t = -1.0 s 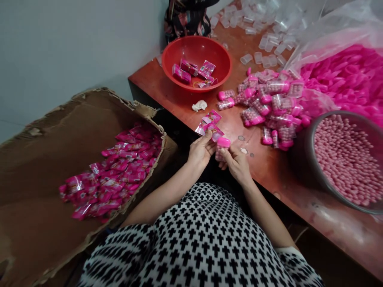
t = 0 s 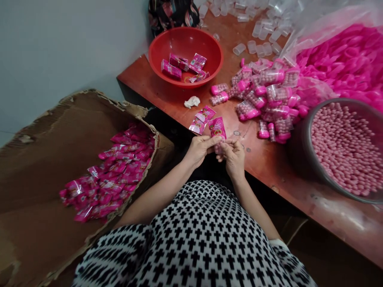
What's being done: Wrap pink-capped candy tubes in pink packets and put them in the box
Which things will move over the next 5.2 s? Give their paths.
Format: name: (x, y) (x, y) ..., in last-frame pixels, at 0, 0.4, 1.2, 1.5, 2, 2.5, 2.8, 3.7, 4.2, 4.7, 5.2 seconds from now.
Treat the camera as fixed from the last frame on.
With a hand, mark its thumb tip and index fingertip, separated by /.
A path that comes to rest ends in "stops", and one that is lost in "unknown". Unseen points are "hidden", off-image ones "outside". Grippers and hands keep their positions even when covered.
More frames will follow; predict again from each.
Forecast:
pink printed packet: (217, 130) (206, 132) (101, 154) stops
pink-capped candy tube: (220, 143) (208, 139) hidden hidden hidden hidden hidden hidden hidden hidden hidden
pink printed packet: (205, 115) (205, 115) (207, 115) (214, 117) (195, 130) (194, 127) (195, 127) (186, 126) (201, 125) (203, 124) (204, 125)
pink-capped candy tube: (220, 98) (220, 98) (220, 98) (220, 98) (220, 98) (220, 98) (220, 98) (213, 117) (206, 140) (209, 140) (230, 134)
left hand: (221, 136)/(218, 143) (205, 141)/(207, 143) (206, 118)/(208, 116) (212, 126)/(209, 119) (193, 128)/(194, 132) (188, 126)/(189, 131) (193, 129)/(191, 132) (184, 124)/(183, 127) (195, 120)/(197, 128) (204, 121)/(202, 127) (208, 127)/(208, 131)
right hand: (222, 144)/(224, 144) (214, 145)/(217, 144) (218, 135)/(219, 139) (215, 121)/(221, 114) (203, 123)/(209, 119) (204, 122)/(207, 116) (199, 123)/(200, 118) (211, 122)/(215, 126) (203, 148)/(207, 149) (207, 147)/(211, 147) (222, 139)/(225, 140)

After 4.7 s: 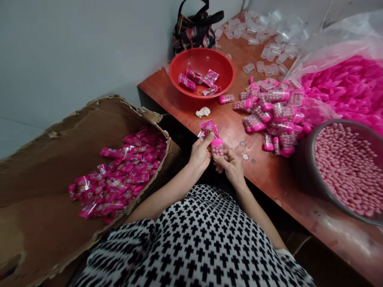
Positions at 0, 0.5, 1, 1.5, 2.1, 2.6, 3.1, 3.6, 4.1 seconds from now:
pink printed packet: (213, 133) (214, 134) (220, 143) (218, 141) (225, 137) (226, 140) (223, 143) hidden hidden
pink-capped candy tube: (217, 148) (238, 144) (231, 134) (226, 155) (228, 153) (230, 153) (226, 154) hidden hidden
left hand: (215, 131)/(212, 136) (217, 136)/(217, 140) (220, 142)/(219, 145) (216, 138)/(215, 139) (230, 145)/(226, 143) (233, 148)/(228, 151) (230, 153)/(226, 157) (167, 142)/(184, 138) (213, 139)/(215, 134)
right hand: (216, 155)/(219, 155) (230, 149)/(233, 149) (229, 141)/(233, 144) (224, 164)/(227, 165) (226, 161)/(228, 163) (226, 161)/(229, 163) (227, 162)/(226, 159) (215, 151)/(216, 154) (224, 141)/(226, 141)

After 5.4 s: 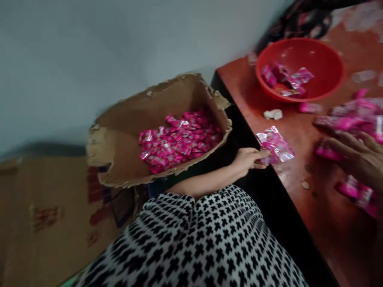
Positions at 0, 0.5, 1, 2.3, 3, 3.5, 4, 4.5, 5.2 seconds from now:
pink printed packet: (269, 153) (265, 149) (289, 152) (281, 153) hidden hidden hidden hidden hidden
pink-capped candy tube: hidden (288, 162) (278, 170) (277, 162) hidden hidden hidden hidden hidden
pink printed packet: hidden hidden hidden (298, 154) (285, 147) (303, 156) (291, 158) (287, 153) (280, 158)
pink-capped candy tube: hidden hidden (333, 160) (333, 160) (333, 160) (333, 160) (328, 161) (306, 154) (278, 172)
left hand: (269, 152)/(265, 157) (260, 143)/(258, 146) (285, 154)/(275, 157) (282, 162)/(276, 163) (284, 156)/(287, 157) (293, 163)/(287, 153) (287, 160)/(277, 160) (285, 153)/(276, 157) (278, 150)/(270, 153)
right hand: (344, 138)/(326, 141) (286, 164)/(283, 166) (278, 173)/(272, 170) (282, 167)/(280, 166) (288, 151)/(287, 149) (305, 158)/(304, 156) (337, 165)/(328, 153) (290, 155)/(294, 154) (274, 174)/(269, 175)

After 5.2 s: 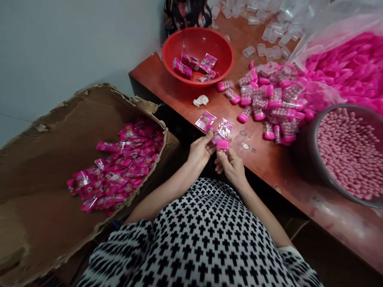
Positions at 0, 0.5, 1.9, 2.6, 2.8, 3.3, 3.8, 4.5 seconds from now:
pink printed packet: (217, 137) (222, 132) (213, 138) hidden hidden hidden hidden hidden
pink printed packet: (225, 128) (225, 128) (225, 128) (225, 128) (225, 128) (231, 127) (233, 134) (214, 132)
left hand: (214, 131)/(212, 136) (227, 139)/(222, 138) (221, 146)/(219, 151) (207, 124)/(203, 117) (206, 106)/(204, 98) (225, 129)/(225, 123) (227, 137)/(223, 128) (212, 126)/(211, 131)
right hand: (219, 153)/(219, 155) (219, 152)/(220, 154) (219, 154)/(221, 152) (227, 141)/(227, 145) (228, 144)/(227, 147) (240, 140)/(238, 145) (229, 131)/(233, 125) (246, 117)/(241, 112)

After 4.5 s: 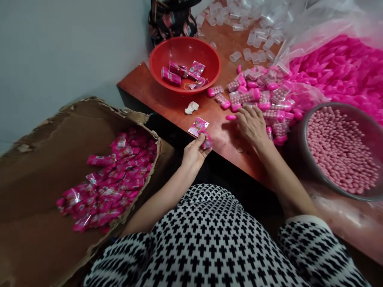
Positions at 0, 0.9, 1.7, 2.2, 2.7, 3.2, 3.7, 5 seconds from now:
pink printed packet: (205, 141) (216, 138) (221, 139) (222, 142) (221, 140) (218, 143) (222, 140) (219, 145)
pink-capped candy tube: (234, 118) (220, 152) (219, 156) (221, 157) (219, 155) (216, 157) (219, 155) (217, 154)
left hand: (205, 133)/(204, 138) (224, 141)/(218, 145) (223, 147)/(220, 150) (224, 149)/(221, 152) (222, 148)/(220, 152) (224, 149)/(222, 150) (220, 146)/(221, 153) (221, 151)/(220, 154)
right hand: (238, 121)/(233, 117) (223, 152)/(220, 150) (223, 155)/(218, 156) (223, 155)/(225, 153) (221, 156)/(224, 154) (219, 159)/(221, 158) (223, 156)/(225, 155) (223, 160)/(223, 151)

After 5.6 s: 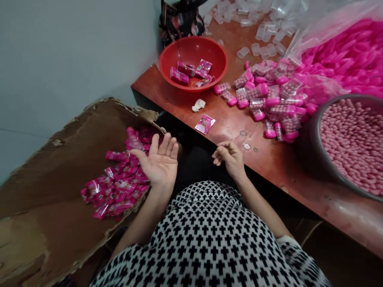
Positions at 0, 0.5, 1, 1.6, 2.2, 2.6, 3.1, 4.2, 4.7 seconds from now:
pink printed packet: (205, 124) (206, 122) (226, 140) (215, 138) (215, 135) (221, 131) (225, 127) (219, 131) (225, 135)
pink-capped candy tube: (270, 129) (270, 129) (270, 129) (264, 128) (224, 149) (227, 147) (227, 145) (224, 149) (227, 147)
left hand: (140, 145)/(165, 135) (204, 124)/(206, 122) (225, 139)/(224, 141) (215, 134)/(213, 138) (215, 131)/(215, 135) (226, 135)/(223, 137) (232, 136)/(228, 140) (229, 140)/(224, 145) (231, 147)/(229, 152)
right hand: (217, 146)/(218, 147) (221, 145)/(221, 147) (226, 137)/(229, 129) (265, 130)/(266, 134) (228, 153)/(227, 152) (230, 151)/(229, 150) (231, 150)/(229, 148) (227, 153)/(227, 151) (232, 150)/(232, 149)

